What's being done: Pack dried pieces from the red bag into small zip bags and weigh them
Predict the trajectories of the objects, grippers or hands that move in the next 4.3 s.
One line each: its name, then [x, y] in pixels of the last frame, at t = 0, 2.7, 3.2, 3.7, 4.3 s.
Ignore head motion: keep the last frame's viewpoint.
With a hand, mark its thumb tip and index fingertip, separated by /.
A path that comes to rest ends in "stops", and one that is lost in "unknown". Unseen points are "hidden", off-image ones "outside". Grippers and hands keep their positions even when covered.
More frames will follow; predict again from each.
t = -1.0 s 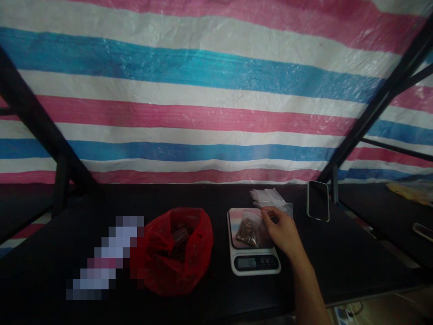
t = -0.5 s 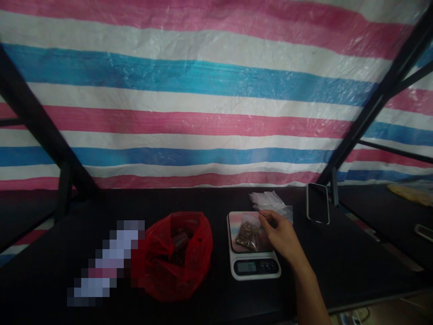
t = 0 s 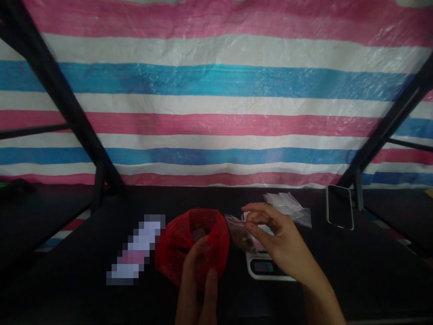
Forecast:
small zip bag of dried pieces: [242, 234] [262, 229] [262, 229] [255, 224] [228, 226]
right hand: [244, 223]/[241, 211] [289, 211]/[284, 211] [283, 212]/[278, 213] [263, 213]/[260, 206] [234, 209]/[241, 202]

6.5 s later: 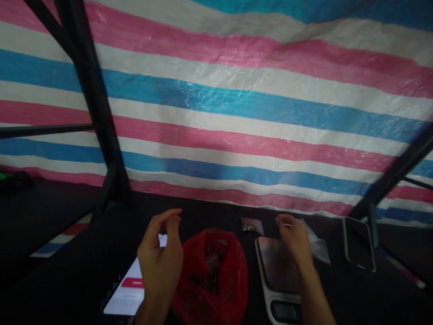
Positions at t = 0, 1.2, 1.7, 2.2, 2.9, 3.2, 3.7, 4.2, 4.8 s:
small clear zip bag: hidden [234, 242] [203, 271] [200, 268] [196, 263] [181, 257] [195, 266] [176, 257] [219, 256]
small clear plastic scoop cup: [212, 262] hidden hidden hidden hidden hidden hidden hidden [241, 245]
left hand: [174, 218]/[179, 214] [234, 247]/[234, 225] [216, 265]/[213, 278] unknown
right hand: [278, 220]/[274, 219] [254, 234]/[248, 225] [212, 266]/[201, 266] [222, 284]/[205, 273] [220, 273]/[204, 262] [209, 278]/[195, 273] [229, 269]/[215, 260] [214, 277]/[200, 272] [244, 252]/[237, 239]

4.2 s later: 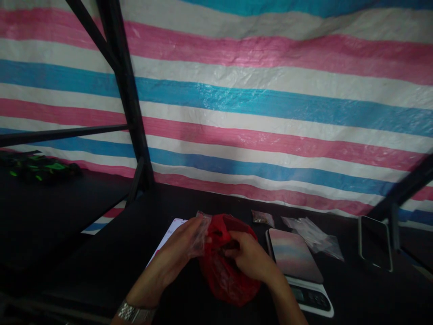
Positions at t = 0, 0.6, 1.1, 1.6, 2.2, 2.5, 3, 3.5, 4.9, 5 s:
small clear zip bag: [199, 233] [234, 236] [249, 236] [233, 224] [212, 246] [204, 241] [205, 241] [212, 231] [208, 258] [216, 257]
small clear plastic scoop cup: hidden [254, 228] [260, 231] [261, 215] hidden hidden hidden [228, 232] [233, 239] [232, 249]
left hand: [208, 214]/[212, 222] [237, 245]/[238, 220] [256, 241]/[258, 222] [241, 227]/[237, 212] [226, 243]/[222, 257] [217, 235]/[215, 247] [214, 219]/[216, 229] [220, 228]/[219, 222] [222, 252]/[221, 254] [228, 257]/[228, 271]
right hand: [229, 254]/[217, 248] [256, 234]/[250, 223] [266, 237]/[247, 223] [262, 224]/[255, 209] [235, 238]/[222, 237] [239, 238]/[224, 234] [230, 245]/[212, 237] [231, 236]/[225, 225] [247, 248]/[226, 241] [249, 252]/[227, 246]

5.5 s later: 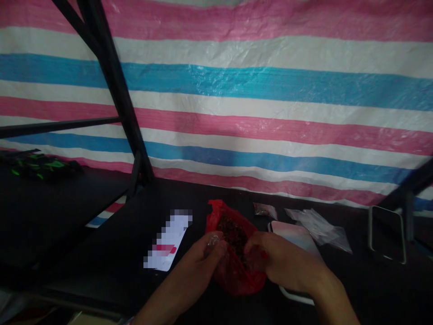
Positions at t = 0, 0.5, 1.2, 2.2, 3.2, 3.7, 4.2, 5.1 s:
small clear zip bag: [213, 245] [220, 251] [210, 245] [199, 251] [203, 243] [215, 226] [234, 233] [234, 230]
small clear plastic scoop cup: [254, 257] [260, 269] hidden hidden hidden [239, 226] [244, 227] [241, 221]
left hand: [230, 237]/[230, 244] [234, 246]/[233, 265] [221, 233]/[226, 239] [201, 225]/[207, 227] [202, 224]/[209, 224] [221, 227]/[212, 209] [237, 236]/[235, 212] [238, 234]/[236, 210]
right hand: [266, 267]/[245, 260] [267, 275]/[246, 275] [248, 249]/[228, 240] [235, 247]/[216, 238] [235, 243]/[216, 235] [241, 232]/[238, 220] [250, 231]/[231, 221] [250, 227]/[229, 214]

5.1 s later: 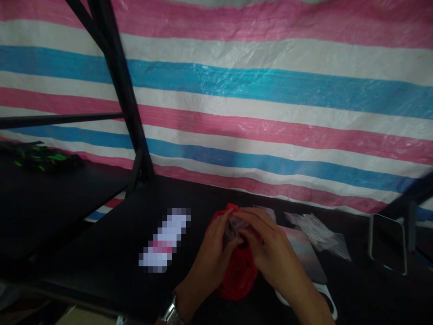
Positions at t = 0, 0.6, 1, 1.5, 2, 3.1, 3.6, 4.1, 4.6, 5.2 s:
small clear zip bag: [231, 232] [219, 224] [226, 229] [240, 228] [219, 228] [204, 254] [194, 249] [214, 243] [221, 238] [221, 237]
small clear plastic scoop cup: [239, 223] [245, 218] [251, 235] [245, 235] [238, 234] [236, 240] [235, 236] [234, 232] [230, 222] [231, 222]
left hand: [235, 235]/[234, 211] [225, 227]/[215, 200] [228, 235]/[218, 202] [235, 221]/[227, 205] [222, 218]/[219, 214] [206, 261]/[208, 252] [209, 250]/[201, 241] [221, 242]/[218, 236] [226, 235]/[223, 223] [226, 234]/[225, 224]
right hand: [248, 230]/[227, 215] [247, 223]/[242, 212] [235, 230]/[230, 226] [253, 218]/[249, 217] [244, 228]/[239, 224] [235, 245]/[230, 242] [221, 247]/[216, 242] [236, 226]/[232, 224] [232, 231]/[228, 218] [229, 229]/[227, 217]

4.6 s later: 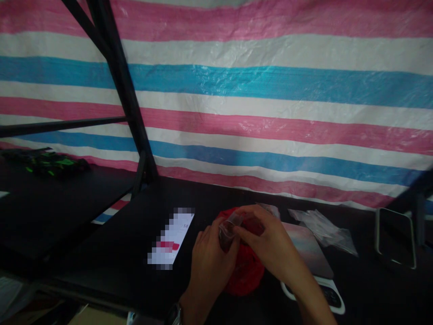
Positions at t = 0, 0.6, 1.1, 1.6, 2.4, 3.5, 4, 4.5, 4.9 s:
small clear zip bag: [226, 236] [226, 235] [215, 225] [248, 223] [299, 248] [300, 241] [295, 245] [298, 243] [269, 251]
small clear plastic scoop cup: [235, 219] [235, 219] [241, 226] [243, 230] [246, 237] hidden hidden hidden hidden
red plastic bag of dried pieces: [241, 254] [241, 254] [241, 254] [241, 254] [240, 252] [232, 235] stops
left hand: [231, 232]/[228, 220] [231, 231]/[229, 221] [223, 230]/[216, 211] [241, 238]/[234, 210] [228, 228]/[225, 219] [209, 233]/[206, 218] unknown
right hand: [237, 228]/[232, 215] [233, 226]/[232, 214] [243, 223]/[242, 225] [260, 210]/[257, 214] [295, 228]/[289, 228] [296, 213]/[281, 206] [311, 223]/[304, 222] [310, 224]/[307, 231] [273, 216]/[268, 218]

